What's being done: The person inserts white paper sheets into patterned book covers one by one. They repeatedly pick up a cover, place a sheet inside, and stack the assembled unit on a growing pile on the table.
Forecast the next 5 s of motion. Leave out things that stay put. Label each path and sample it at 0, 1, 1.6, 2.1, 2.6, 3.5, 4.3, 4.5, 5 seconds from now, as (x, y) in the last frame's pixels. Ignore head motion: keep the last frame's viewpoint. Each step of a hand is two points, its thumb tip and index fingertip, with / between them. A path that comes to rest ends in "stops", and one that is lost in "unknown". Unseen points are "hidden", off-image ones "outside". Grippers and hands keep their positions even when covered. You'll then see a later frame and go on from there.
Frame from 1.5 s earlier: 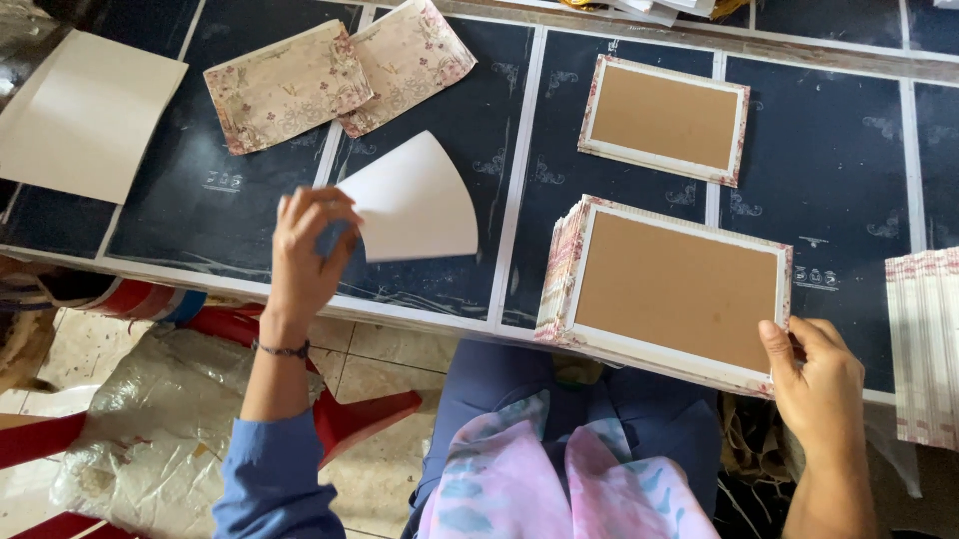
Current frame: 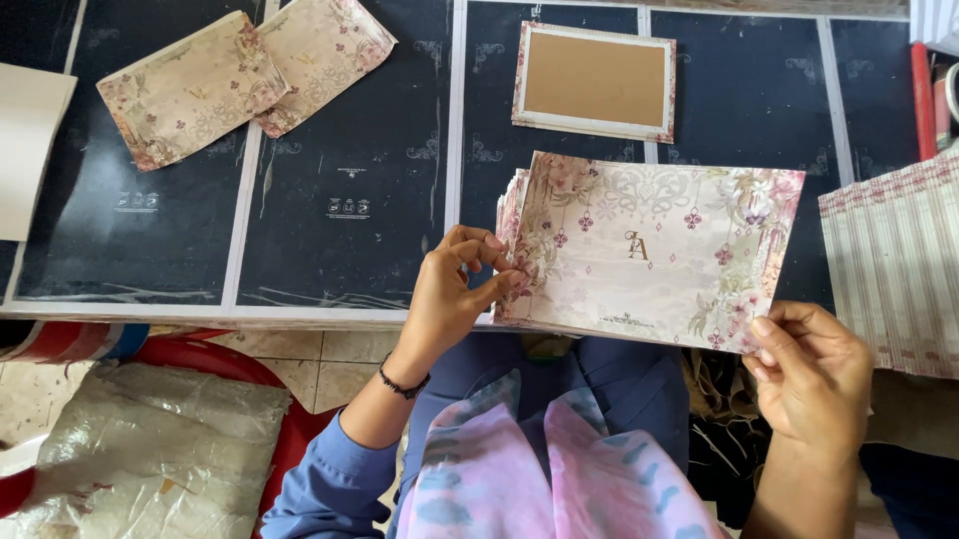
floral printed sheet with white back: (647, 249) (687, 242) (687, 241) (647, 245) (625, 251) (598, 253) (620, 200) stops
brown board with floral border: (595, 81) (595, 81) (595, 81) (595, 81) (595, 81) (595, 81) (595, 81) (592, 80) (607, 29)
left hand: (519, 274)/(512, 270) (519, 280)/(504, 275) (514, 277)/(501, 276) (519, 273)/(516, 242) (515, 251)/(519, 212) (513, 258)/(519, 213) (432, 241)/(439, 232) stops
right hand: (757, 322)/(759, 321) (722, 317)/(734, 312) (715, 314)/(724, 313) (721, 319)/(732, 304) (713, 326)/(711, 288) (721, 281)/(726, 244) (626, 144)/(623, 103) (623, 142)/(618, 101) (683, 55)/(666, 45)

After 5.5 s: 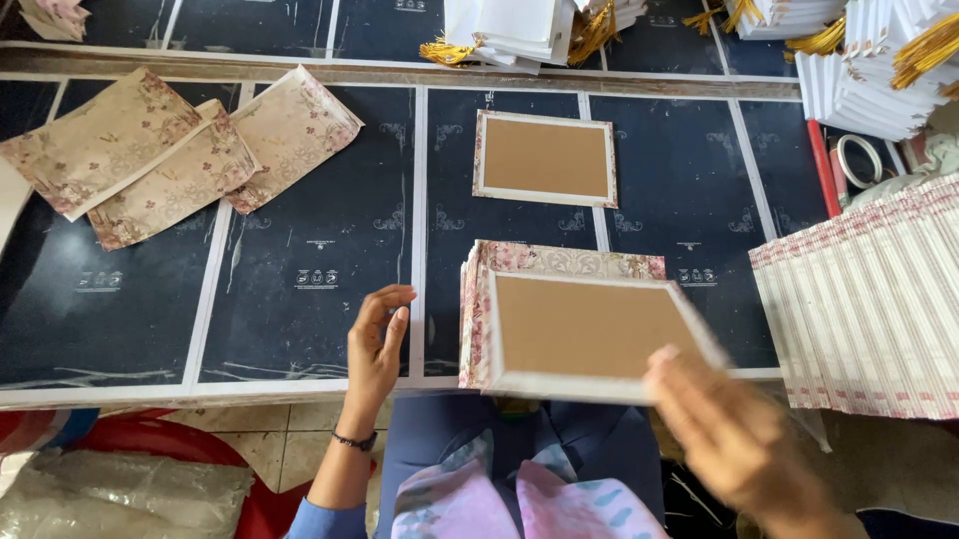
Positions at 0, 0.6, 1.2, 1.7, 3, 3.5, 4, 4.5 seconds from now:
brown board with floral border: (596, 332) (561, 335) (540, 345) (540, 345) (540, 345) (540, 345) hidden hidden
floral printed sheet with white back: (294, 135) (294, 135) (294, 135) (323, 169) (336, 274) (455, 253) (606, 298) (596, 306)
left hand: (402, 310)/(415, 299) (480, 254)/(494, 234) (220, 217)/(234, 207) (328, 232)/(315, 232) (235, 292)/(223, 303) (400, 312)/(356, 277) (469, 336)/(468, 334) (476, 338)/(473, 332)
right hand: (682, 401)/(656, 378) (677, 361)/(708, 320) (773, 361)/(760, 354) (670, 368)/(663, 341) (399, 336)/(418, 337) (571, 315)/(585, 312) (710, 372)/(718, 362) (694, 374)/(700, 367)

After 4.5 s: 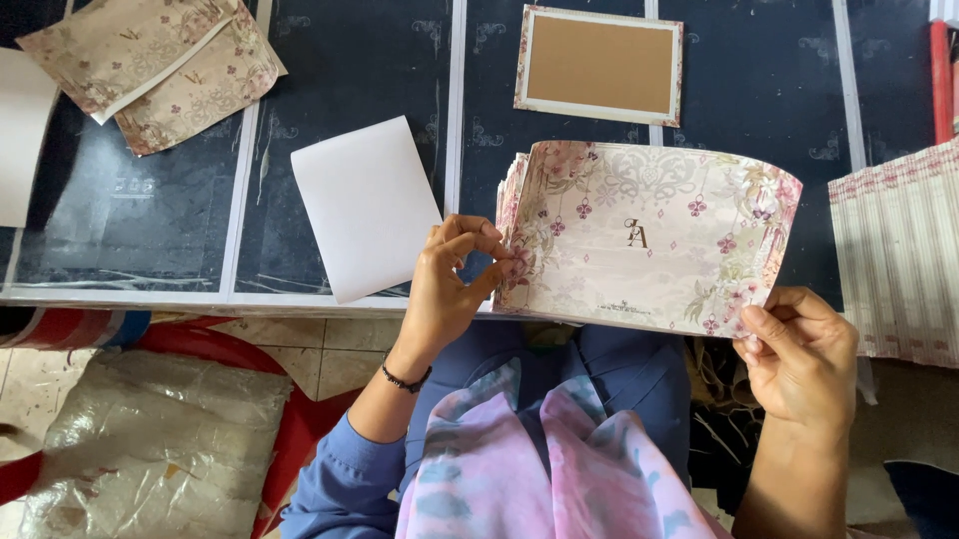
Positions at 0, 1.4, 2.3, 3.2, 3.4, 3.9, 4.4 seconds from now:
brown board with floral border: (599, 64) (599, 64) (599, 64) (599, 64) (599, 64) (599, 64) (724, 74)
floral printed sheet with white back: (644, 237) (621, 245) stops
left hand: (510, 263)/(508, 257) (517, 268)/(520, 237) (520, 235)/(524, 193) (518, 244)/(524, 191) (519, 237)/(526, 177) stops
right hand: (750, 315)/(758, 309) (717, 317)/(725, 300) (717, 332)/(720, 295) (656, 251)/(704, 176) (717, 144)/(731, 120) (624, 123)/(632, 85) (893, 156)/(877, 136)

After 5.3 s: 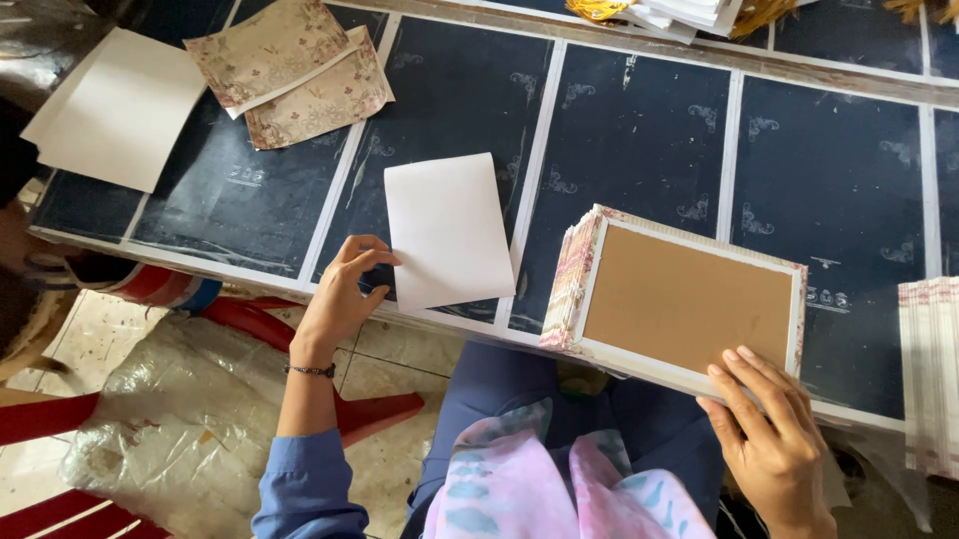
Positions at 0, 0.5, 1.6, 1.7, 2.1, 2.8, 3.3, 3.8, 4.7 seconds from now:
brown board with floral border: (689, 304) (809, 385) (809, 385) (809, 385) hidden hidden hidden hidden hidden
floral printed sheet with white back: (448, 231) (473, 204) (693, 259) (745, 266) (746, 300) (706, 308) (697, 312) stops
left hand: (379, 288)/(397, 266) (426, 235)/(426, 231) (541, 189)/(550, 155) (577, 259)/(567, 201) (604, 310)/(591, 315) (579, 315)/(576, 317) (577, 314)/(578, 315) (576, 314)/(575, 316) (585, 320)/(592, 286)
right hand: (704, 394)/(712, 368) (710, 387)/(721, 369) (824, 361)/(849, 365) (869, 381)/(896, 386) (863, 407)/(861, 414) (803, 411)/(821, 412) (801, 409)/(836, 389) (789, 399)/(818, 390) (789, 407)/(800, 381)

